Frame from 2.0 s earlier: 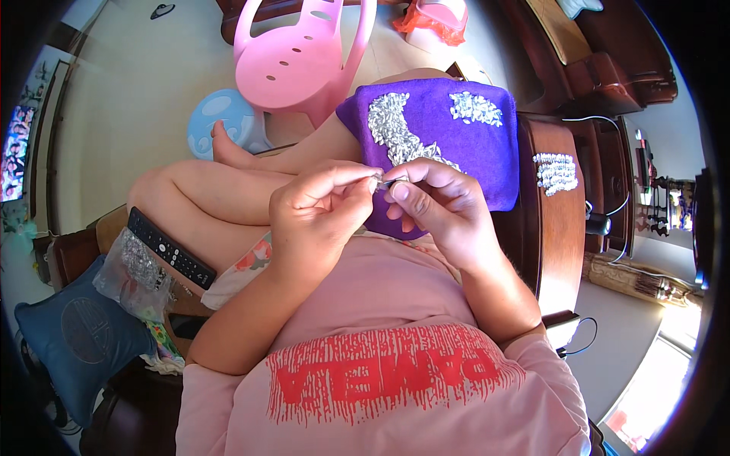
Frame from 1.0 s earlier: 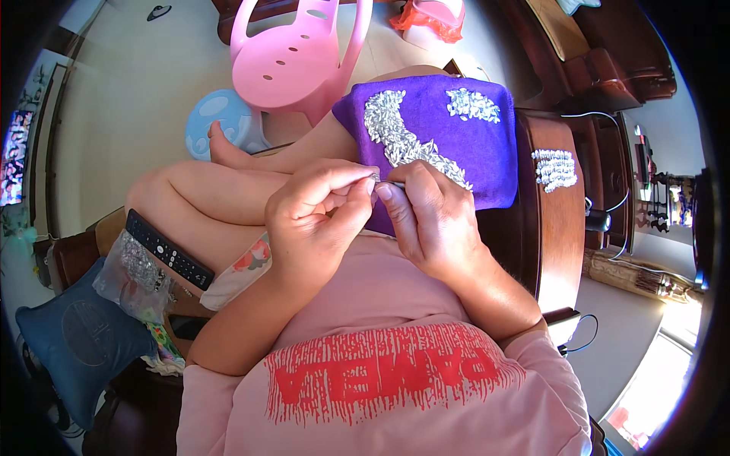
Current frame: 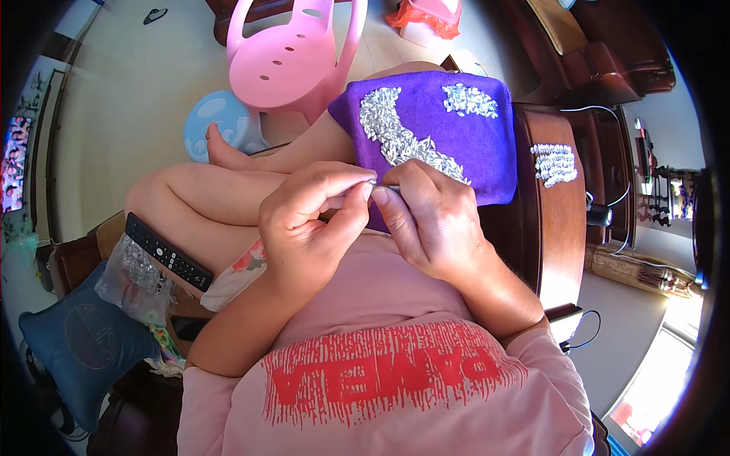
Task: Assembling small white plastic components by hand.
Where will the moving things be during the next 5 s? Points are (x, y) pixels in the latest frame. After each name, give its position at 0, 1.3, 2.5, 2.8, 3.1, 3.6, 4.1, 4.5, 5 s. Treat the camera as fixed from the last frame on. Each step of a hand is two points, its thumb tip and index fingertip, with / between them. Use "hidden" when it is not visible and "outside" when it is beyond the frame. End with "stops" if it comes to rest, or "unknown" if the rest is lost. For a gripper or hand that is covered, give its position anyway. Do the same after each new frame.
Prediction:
right hand: (378, 196)/(392, 190) (383, 189)/(372, 186) (388, 185)/(383, 177) stops

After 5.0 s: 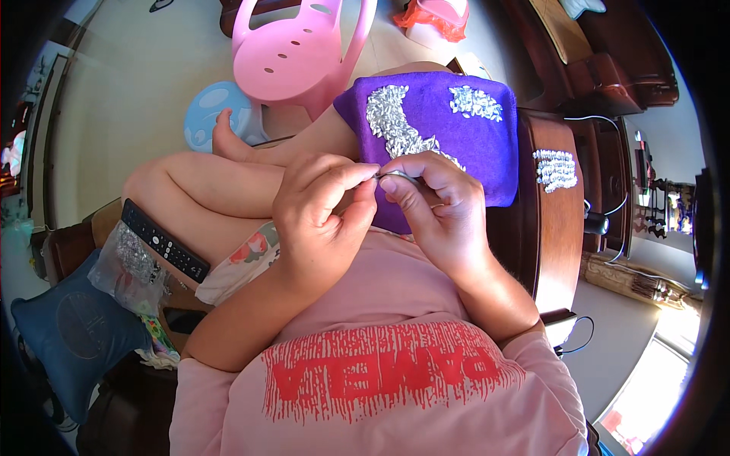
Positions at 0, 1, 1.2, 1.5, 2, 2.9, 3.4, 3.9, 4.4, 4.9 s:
small flat metal tool: (400, 176) (397, 173) (398, 174) (400, 171) (402, 161) (461, 106) (436, 153) (426, 158) (430, 156) (421, 160)
right hand: (389, 181)/(389, 172) (393, 176)/(390, 165) (392, 176)/(391, 166) (393, 174)/(390, 165) (390, 169)/(386, 166) (458, 111)/(465, 112) (405, 162)/(404, 152) (388, 172)/(391, 157) (387, 172)/(398, 142) (396, 169)/(403, 140)

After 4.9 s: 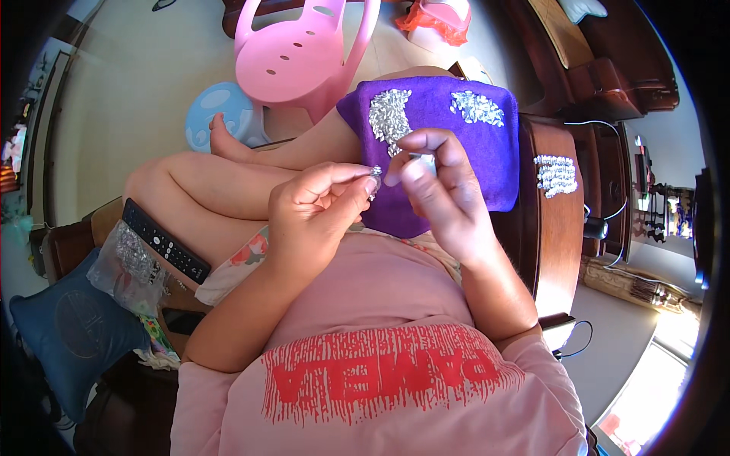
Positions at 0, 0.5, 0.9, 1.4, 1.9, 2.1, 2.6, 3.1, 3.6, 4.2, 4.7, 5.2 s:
small flat metal tool: (423, 164) (391, 175) (391, 177) (393, 174) (392, 175) (392, 174) (393, 175) (395, 181) (395, 180) (401, 179) (406, 179) (413, 186)
left hand: (367, 186)/(371, 173) (360, 183)/(366, 171) (362, 184)/(369, 174) (361, 182)/(370, 172) (360, 181)/(370, 173) (364, 181)/(372, 173) (367, 174)/(370, 177) (361, 175)/(363, 188) (360, 167)/(365, 179) (357, 168)/(370, 182) (369, 188)/(375, 172) (371, 191)/(376, 173)
right hand: (398, 173)/(405, 144) (388, 182)/(378, 176) (387, 185)/(379, 179) (388, 185)/(382, 176) (388, 187)/(382, 178) (386, 184)/(384, 174) (389, 184)/(386, 176) (388, 186)/(386, 178) (388, 187)/(387, 176) (391, 187)/(391, 176) (395, 186)/(394, 172) (395, 187)/(397, 174)

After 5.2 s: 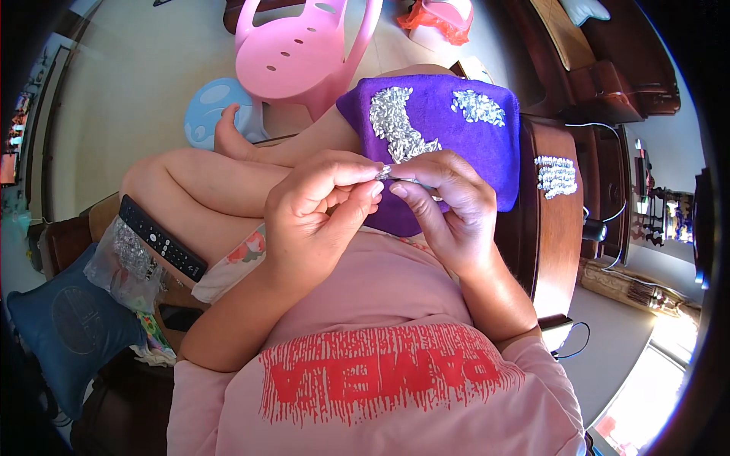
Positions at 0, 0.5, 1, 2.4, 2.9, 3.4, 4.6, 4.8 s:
small flat metal tool: (414, 185) (418, 188) (414, 191) (400, 177) (395, 172) (391, 170) (397, 164) (400, 173)
left hand: (371, 189)/(377, 171) (364, 181)/(373, 165) (357, 172)/(376, 171) (364, 172)/(376, 172) (363, 177)/(368, 168) (363, 177)/(366, 163) (368, 176)/(371, 167) (369, 177)/(369, 166)
right hand: (396, 186)/(398, 173) (395, 188)/(397, 172) (394, 189)/(393, 172) (394, 181)/(392, 171) (388, 183)/(384, 175) (389, 178)/(381, 171) (392, 174)/(389, 162) (391, 183)/(391, 169)

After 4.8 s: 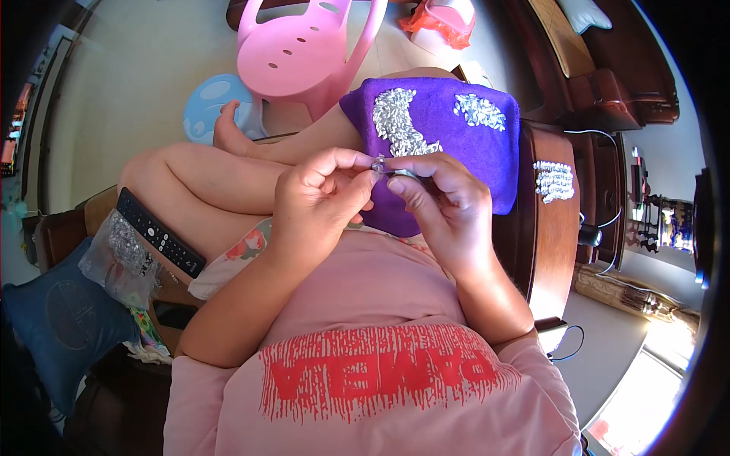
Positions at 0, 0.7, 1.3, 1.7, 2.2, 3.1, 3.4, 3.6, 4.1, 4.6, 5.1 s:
silver rhinestone jewelry strip: (379, 166) (378, 173) (384, 173) (370, 169) (360, 176) (367, 181) (374, 179) (376, 178) (384, 169) (388, 175) (388, 175)
small flat metal tool: (404, 173) (406, 179) (407, 166) (480, 120) (449, 141) (463, 159) (448, 168) (448, 168) (436, 174) (433, 169) (431, 169)
left hand: (372, 177)/(373, 165) (373, 190)/(373, 172) (374, 190)/(382, 166) (363, 182)/(368, 168) (357, 177)/(366, 166) (360, 174)/(368, 173) (366, 175)/(374, 174) (369, 174)/(378, 173) (374, 177)/(381, 170) (377, 186)/(384, 175) (376, 186)/(383, 179)
right hand: (395, 183)/(395, 169) (397, 185)/(397, 174) (402, 175)/(401, 165) (474, 127)/(479, 117) (441, 148)/(447, 142) (432, 162)/(434, 153) (407, 178)/(416, 165) (405, 179)/(412, 156) (398, 182)/(409, 154) (393, 186)/(406, 138) (392, 186)/(405, 143)

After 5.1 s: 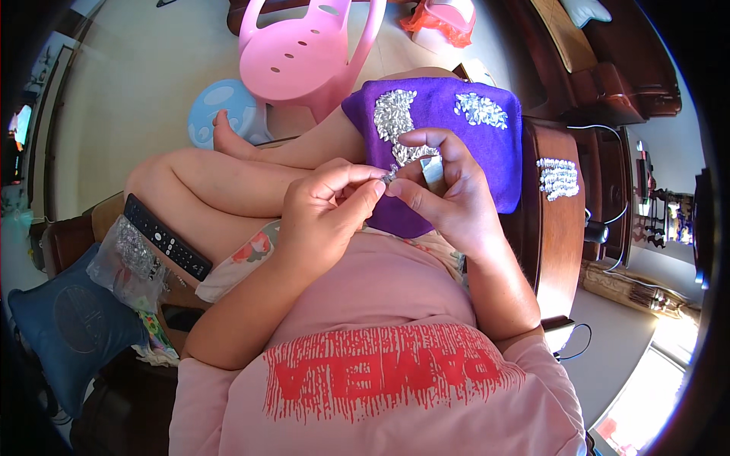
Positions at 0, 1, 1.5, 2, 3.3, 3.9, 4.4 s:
small flat metal tool: (432, 170) (426, 178) (395, 174) (393, 173) (398, 174) (392, 173) (392, 172)
left hand: (378, 188)/(385, 181) (371, 184)/(373, 177) (365, 177)/(372, 167) (367, 177)/(375, 165) (367, 178)/(371, 172) (364, 184)/(370, 166) (370, 182)/(372, 165)
right hand: (393, 188)/(405, 145) (393, 189)/(407, 143) (391, 182)/(381, 178) (391, 178)/(379, 176) (392, 187)/(386, 174) (388, 184)/(380, 180) (389, 183)/(382, 179)

